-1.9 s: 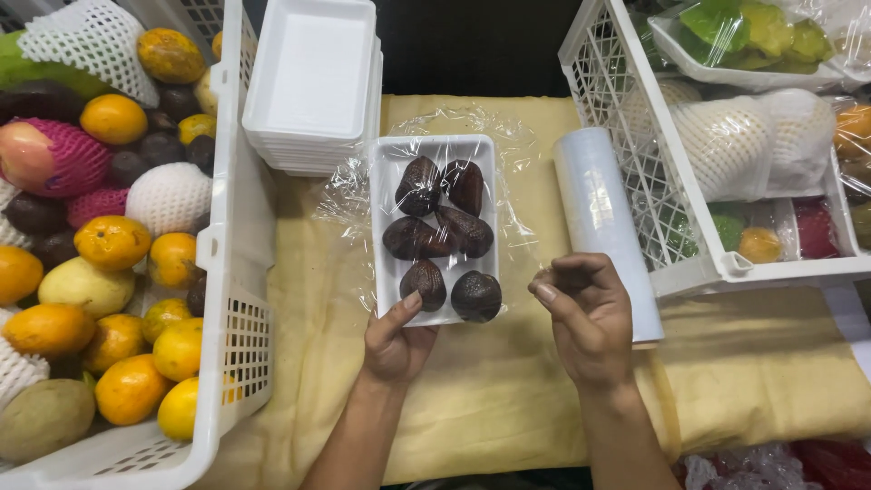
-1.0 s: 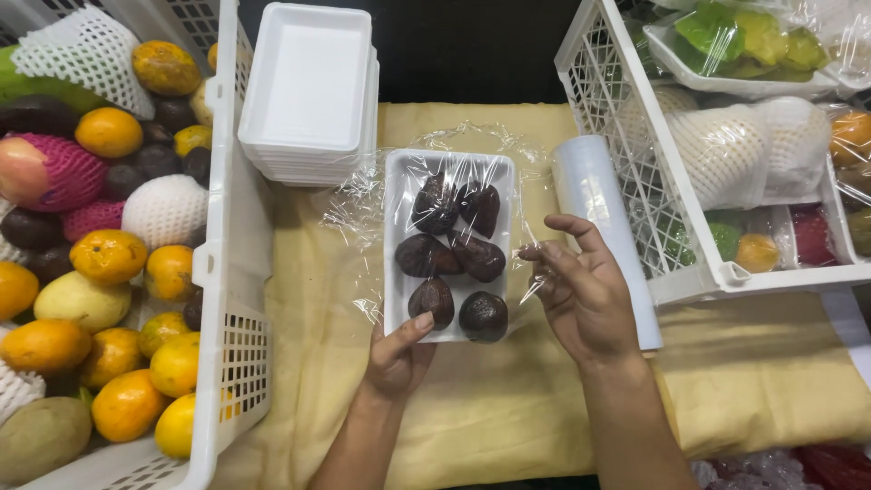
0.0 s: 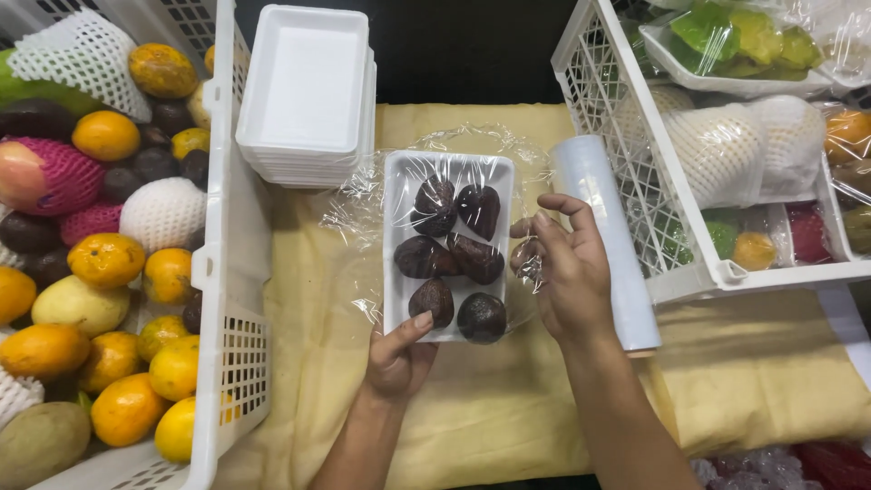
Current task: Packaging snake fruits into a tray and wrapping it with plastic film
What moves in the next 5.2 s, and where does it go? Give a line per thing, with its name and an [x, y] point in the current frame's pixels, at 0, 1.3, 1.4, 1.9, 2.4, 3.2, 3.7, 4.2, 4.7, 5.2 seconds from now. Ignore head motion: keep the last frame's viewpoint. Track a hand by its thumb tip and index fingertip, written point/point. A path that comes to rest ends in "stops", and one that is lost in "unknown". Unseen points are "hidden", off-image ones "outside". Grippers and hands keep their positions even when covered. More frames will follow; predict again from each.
white foam tray of snake fruits: [446, 246] [440, 245] [443, 244] [450, 247] [455, 252] [464, 251] [467, 236] [435, 254] [429, 264] [441, 269]
clear plastic film sheet: [440, 229] [431, 228] [434, 228] [442, 229] [446, 237] [447, 237] [459, 226] [440, 233] [435, 247] [446, 253]
left hand: [428, 327]/[426, 282] [422, 315]/[426, 265] [422, 311]/[432, 265] [417, 309]/[443, 274] [415, 309]/[447, 282] [439, 307]/[453, 276] [394, 280]/[435, 248] [401, 298]/[399, 250] [366, 281]/[391, 241] [395, 285]/[399, 250]
right hand: [543, 219]/[554, 201] [508, 244]/[502, 235] [506, 244]/[497, 240] [510, 245]/[528, 219] [532, 198]/[532, 192] [529, 223]/[479, 206] [531, 248]/[504, 221] [470, 309]/[452, 276] [530, 268]/[525, 262] [501, 286]/[496, 272]

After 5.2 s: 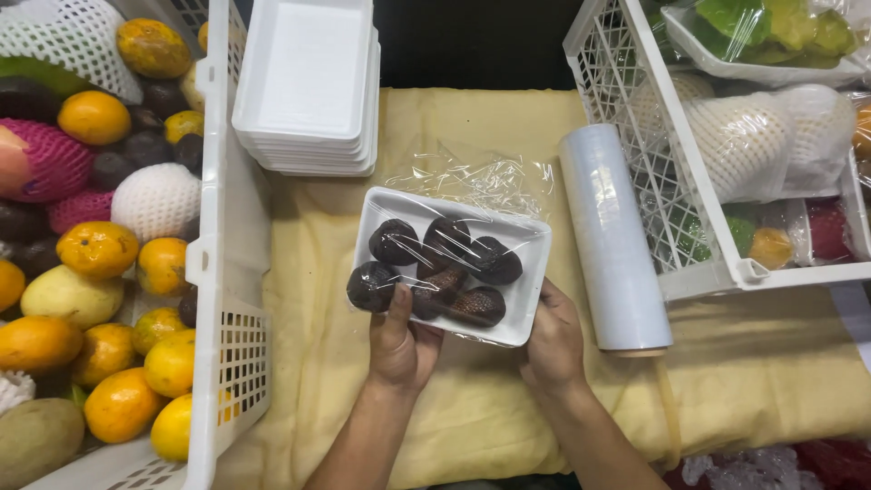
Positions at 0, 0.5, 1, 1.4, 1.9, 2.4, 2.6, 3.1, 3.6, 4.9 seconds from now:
white foam tray of snake fruits: [450, 265] [444, 265] [440, 285] [445, 288] [443, 291] [451, 289] [450, 288] [450, 291] [453, 294] [454, 298]
clear plastic film sheet: [456, 249] [457, 251] [458, 271] [465, 277] [463, 282] [471, 280] [470, 280] [467, 283] [473, 286] [475, 290]
left hand: [403, 282]/[406, 245] [430, 293]/[428, 247] [423, 289]/[422, 251] [419, 289]/[423, 249] [425, 295]/[425, 254] [430, 280]/[431, 247] [436, 278]/[432, 249] [429, 276]/[430, 247] [432, 279]/[433, 250] [395, 272]/[435, 243]
right hand: [513, 284]/[508, 269] [494, 327]/[484, 295] [552, 252]/[576, 217] [559, 254]/[568, 243] [537, 250]/[541, 247] [590, 245]/[589, 250] [590, 253]/[586, 259] [578, 265]/[572, 234] [591, 252]/[581, 204] [568, 263]/[592, 227]

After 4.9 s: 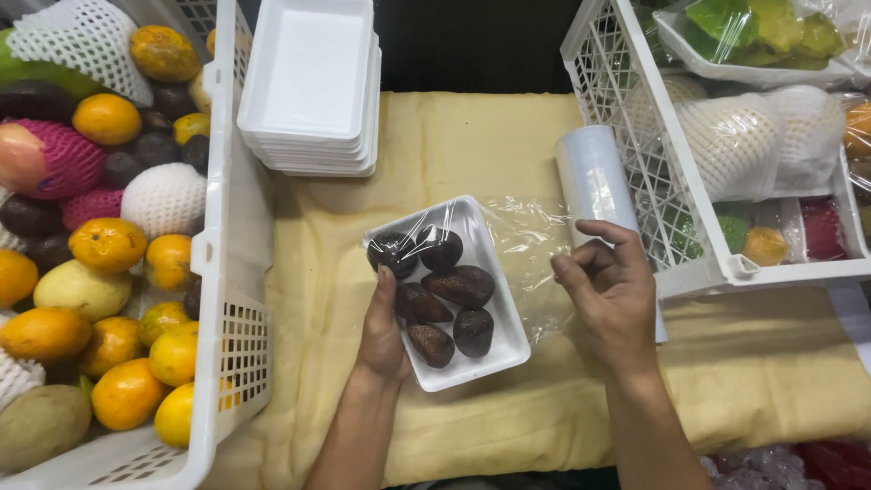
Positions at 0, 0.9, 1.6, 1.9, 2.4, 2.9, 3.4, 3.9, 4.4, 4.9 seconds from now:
white foam tray of snake fruits: [448, 293] [438, 290] [443, 298] [452, 300] [461, 311] [460, 309] [413, 265] [454, 263] [480, 267] [554, 275]
clear plastic film sheet: [468, 284] [455, 281] [443, 297] [452, 299] [461, 308] [460, 306] [413, 263] [454, 262] [480, 266] [554, 274]
left hand: [390, 267]/[429, 239] [359, 258]/[420, 236] [353, 266]/[422, 234] [363, 266]/[440, 238] [380, 265]/[454, 241] [390, 262]/[427, 243] [317, 286]/[357, 233] [328, 264]/[404, 230] [381, 272]/[421, 251] [435, 288]/[479, 257]
right hand: [558, 257]/[581, 222] [540, 257]/[549, 235] [471, 303]/[469, 281] [508, 261]/[514, 234] [503, 245]/[499, 232] [483, 273]/[475, 265] [516, 300]/[479, 284] [543, 287]/[511, 267] [574, 279]/[551, 253] [676, 283]/[656, 247]

